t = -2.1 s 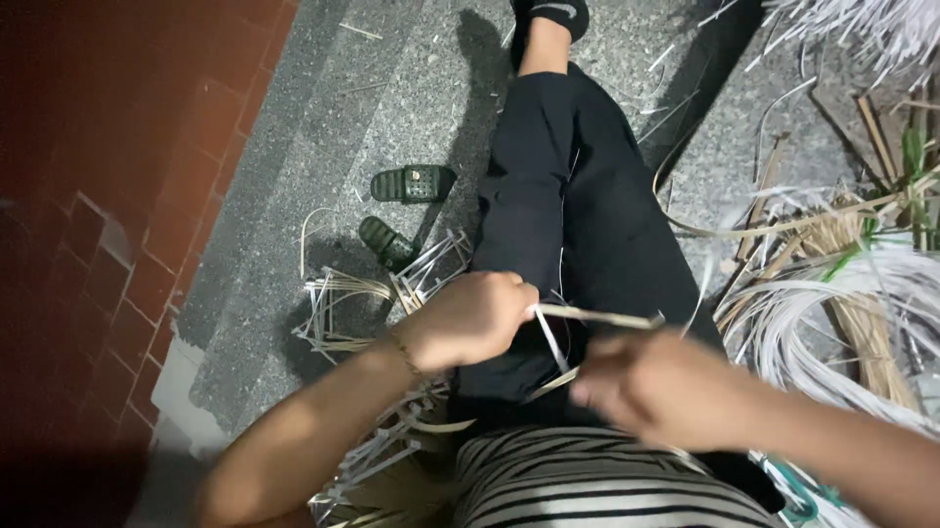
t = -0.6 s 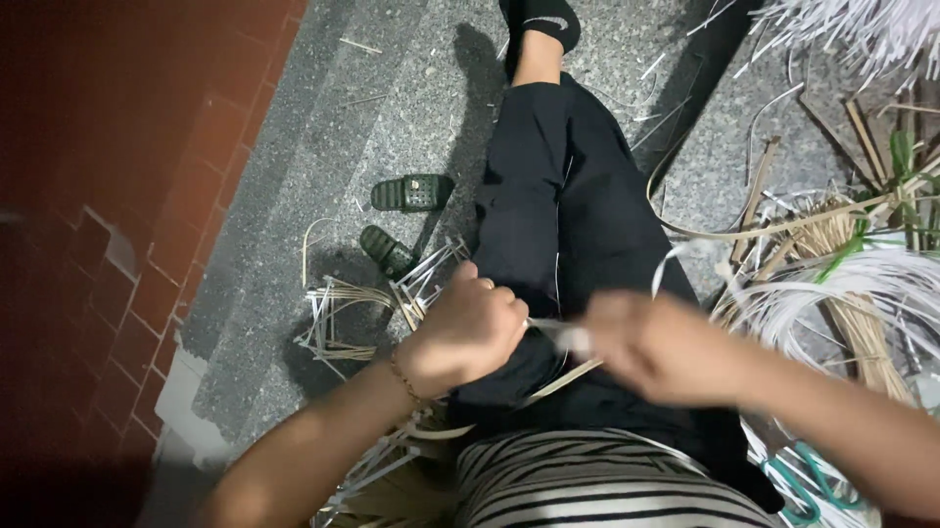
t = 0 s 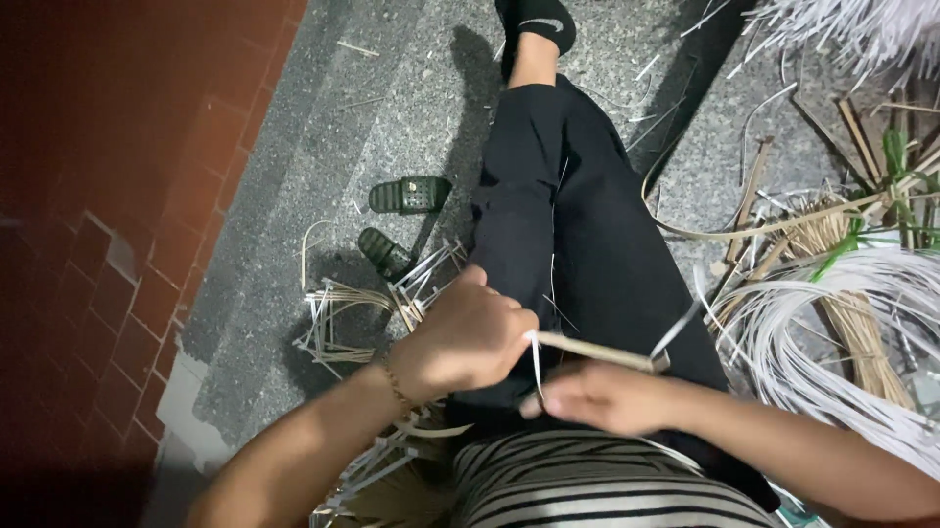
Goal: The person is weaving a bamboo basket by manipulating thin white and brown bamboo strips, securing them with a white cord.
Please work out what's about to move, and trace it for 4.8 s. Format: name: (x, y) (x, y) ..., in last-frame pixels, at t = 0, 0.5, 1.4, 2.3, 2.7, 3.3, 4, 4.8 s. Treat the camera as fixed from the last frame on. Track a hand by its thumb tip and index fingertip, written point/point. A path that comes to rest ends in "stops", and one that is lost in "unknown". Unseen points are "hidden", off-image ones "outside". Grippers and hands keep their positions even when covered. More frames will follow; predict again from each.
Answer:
bamboo hoop frame with crossbar: (566, 343) (567, 354) (565, 370) (569, 371) (564, 373) (557, 350) (564, 373) (557, 377)
white binding strip: (538, 367) (542, 363) (553, 351) (551, 343) (545, 361) (550, 318) (550, 340) (539, 368)
left hand: (521, 343)/(506, 347) (534, 351)/(526, 349) (539, 360)/(531, 358) (538, 362)/(523, 360) (537, 366)/(522, 363) (535, 359)/(520, 350) (541, 375)/(533, 364) (538, 373)/(529, 366)
right hand: (552, 405)/(537, 404) (554, 394)/(548, 394) (563, 361)/(552, 364) (567, 362)/(555, 355) (556, 365)/(557, 368) (579, 316)/(577, 313) (562, 366)/(558, 358) (559, 372)/(551, 377)

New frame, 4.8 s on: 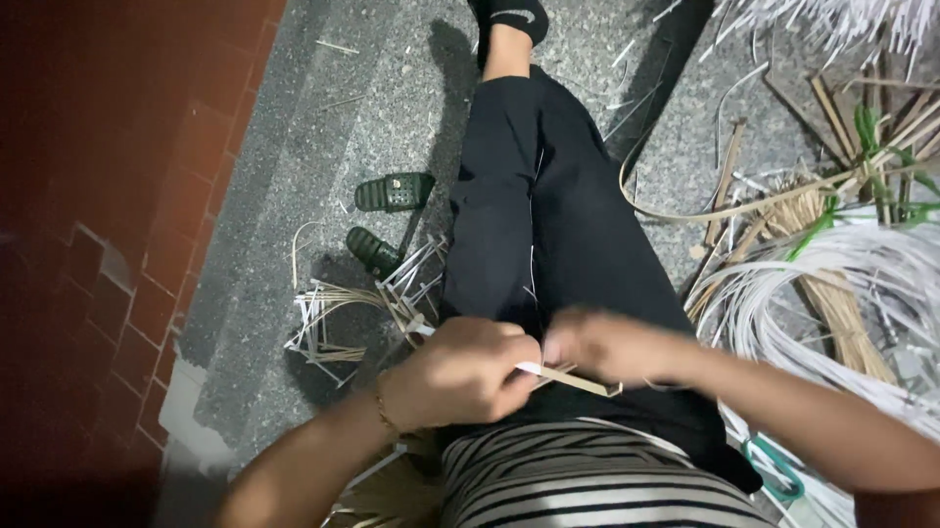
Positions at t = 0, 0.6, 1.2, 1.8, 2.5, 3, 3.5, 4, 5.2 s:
bamboo hoop frame with crossbar: (549, 374) (531, 347) (551, 360) (544, 365) (429, 328) (437, 339) (425, 329) (422, 331) (437, 323)
white binding strip: (535, 365) (558, 351) (545, 382) (545, 330) (548, 379) (563, 377) (552, 332) (554, 375) (614, 378)
left hand: (530, 371)/(522, 364) (526, 357)/(510, 354) (536, 362)/(523, 358) (536, 369)/(521, 365) (541, 364)/(530, 357) (549, 395)/(537, 382) (541, 362)/(528, 358) (543, 365)/(531, 360) (560, 377)/(542, 367)
right hand: (554, 369)/(546, 374) (568, 358)/(559, 359) (562, 402)/(548, 406) (563, 332)/(564, 331) (565, 391)/(557, 401) (570, 364)/(581, 375) (570, 330)/(574, 333) (581, 391)/(568, 396) (576, 358)/(582, 378)

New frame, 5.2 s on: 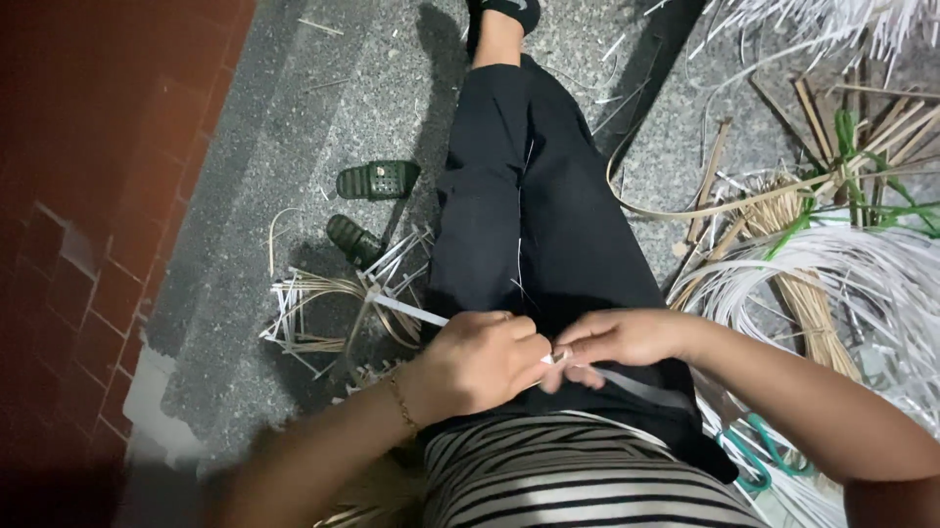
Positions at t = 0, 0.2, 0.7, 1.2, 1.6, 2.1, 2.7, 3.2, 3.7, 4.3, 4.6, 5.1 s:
bamboo hoop frame with crossbar: (429, 317) (432, 319) (409, 287) (415, 263) (417, 271) (500, 361) (544, 343) (549, 359) (551, 371) (557, 364) (553, 374) (560, 365)
white binding strip: (602, 375) (559, 336) (538, 291) (462, 222) (486, 182) (444, 226) (528, 229) (530, 217) (563, 393) (650, 370) (557, 311) (582, 265)
left hand: (551, 373)/(534, 363) (550, 365)/(532, 359) (533, 305)/(536, 296) (512, 279)/(516, 281) (521, 294)/(525, 292) (508, 306)/(506, 298) (535, 283)/(538, 290) (526, 298)/(526, 288) (533, 297)/(536, 288) (550, 302)/(553, 294) (563, 318)/(547, 306) (553, 313)/(553, 297)
right hand: (565, 355)/(570, 375) (576, 334)/(578, 345) (567, 301)/(555, 282) (541, 309)/(526, 296) (531, 319)/(516, 312) (514, 321)/(506, 311) (552, 266)/(533, 260) (523, 299)/(537, 291) (574, 303)/(565, 308) (591, 347)/(587, 335) (603, 341)/(581, 324) (585, 319)/(577, 315)

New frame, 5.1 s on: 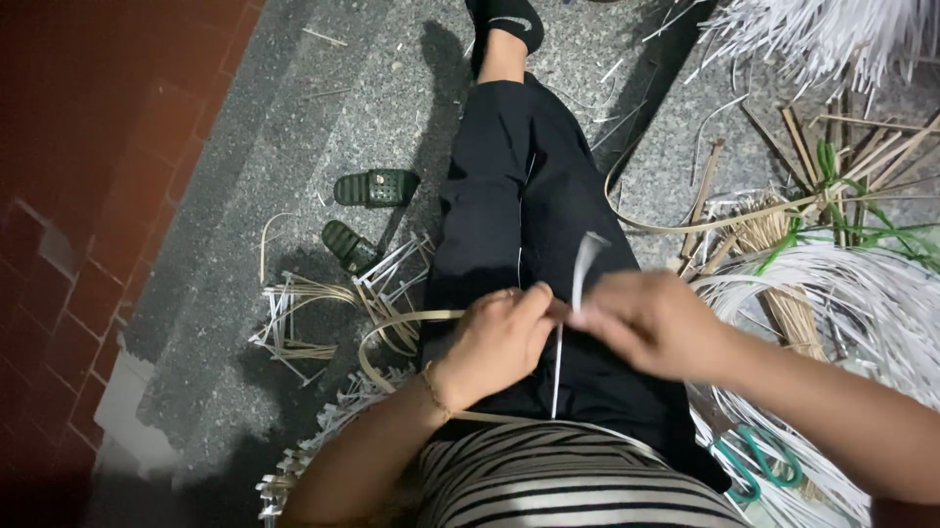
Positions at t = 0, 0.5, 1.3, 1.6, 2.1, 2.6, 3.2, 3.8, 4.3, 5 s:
bamboo hoop frame with crossbar: (558, 370) (559, 373) (556, 362) (555, 358) (549, 359) (560, 365) (550, 366) (588, 356) (587, 273) (585, 268)
white binding strip: (582, 271) (571, 228) (547, 270) (556, 283) (546, 278) (524, 298) (540, 294) (586, 257) (720, 324) hidden
teal-handled scissors: (742, 455) (742, 455) (742, 455) (742, 455) (742, 455) (742, 455) (742, 455) (766, 452) (811, 509) (759, 457)
left hand: (552, 318)/(552, 303) (566, 319)/(559, 312) (536, 294)/(527, 283) (524, 288)/(526, 282) (538, 294)/(530, 289) (530, 305)/(531, 298) (518, 311)/(523, 307) (562, 289)/(570, 273) (674, 395)/(681, 381) (693, 356)/(696, 334)
right hand: (584, 325)/(576, 320) (572, 274)/(569, 297) (540, 286)/(532, 283) (542, 313)/(537, 273) (570, 291)/(563, 266) (545, 300)/(519, 279) (562, 292)/(574, 286) (730, 476)/(744, 428) (760, 487)/(786, 440) (722, 440)/(730, 425)

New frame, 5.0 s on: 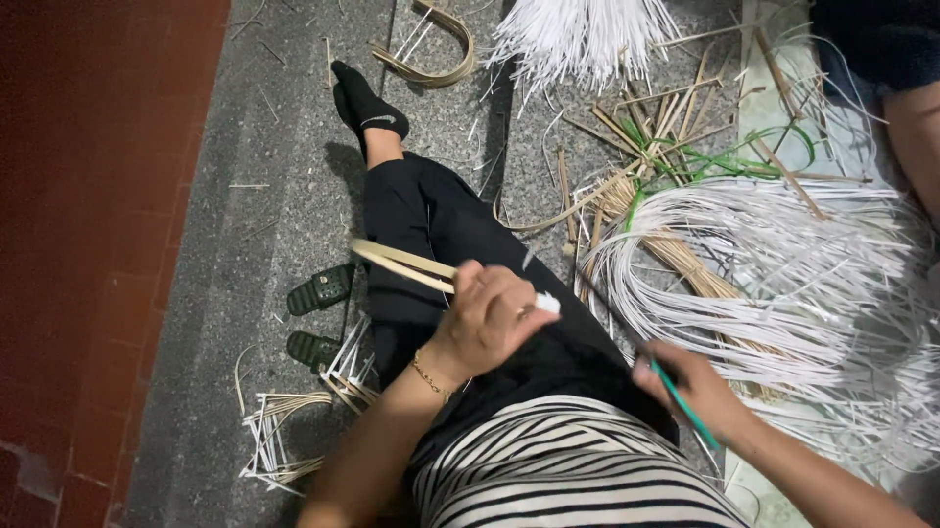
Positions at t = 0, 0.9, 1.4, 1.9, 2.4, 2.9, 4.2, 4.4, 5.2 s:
bamboo hoop frame with crossbar: (426, 273) (239, 269) hidden hidden hidden hidden hidden hidden hidden
long curved bamboo strip: (555, 220) (546, 230) (489, 244) (381, 197) (407, 243) hidden (414, 317) (407, 331) (351, 334)
short bamboo crosspiece: hidden hidden hidden hidden (672, 144) (717, 92) (523, 252) (521, 267) (510, 314)
left hand: (540, 305)/(523, 285) (136, 328)/(144, 312) unknown
right hand: (635, 374)/(643, 360) (546, 256)/(539, 231) (547, 229)/(552, 223) (489, 332)/(481, 331) (681, 119)/(701, 113) (756, 73)/(745, 78) (530, 225)/(525, 250) (523, 238)/(522, 262) (492, 292)/(490, 302)

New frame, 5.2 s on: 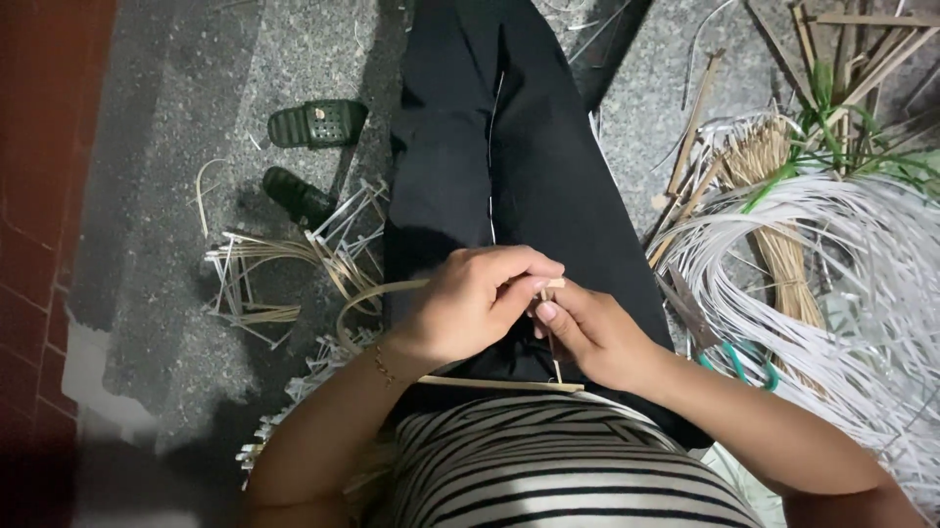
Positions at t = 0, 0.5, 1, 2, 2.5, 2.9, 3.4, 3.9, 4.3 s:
long curved bamboo strip: (347, 315) (386, 294) (396, 288) (391, 297) (361, 315) (362, 314) (390, 271) stops
short bamboo crosspiece: (554, 345) (571, 367) (563, 331) (576, 349) (545, 338) (550, 327) (572, 331) (575, 333) (585, 329)
long white strip: hidden hidden (732, 281) (567, 176) (532, 115) (495, 81) (736, 100) (703, 302) (633, 120)
left hand: (546, 279)/(555, 266) (556, 276)/(557, 261) (540, 267)/(542, 250) (561, 289)/(559, 273) (528, 272)/(523, 263) (530, 261)/(529, 247) (581, 266)/(574, 260) (584, 274)/(581, 266) (585, 275)/(586, 236)
right hand: (542, 308)/(533, 311) (540, 305)/(525, 289) (718, 283)/(734, 280) (581, 280)/(573, 269) outside unknown

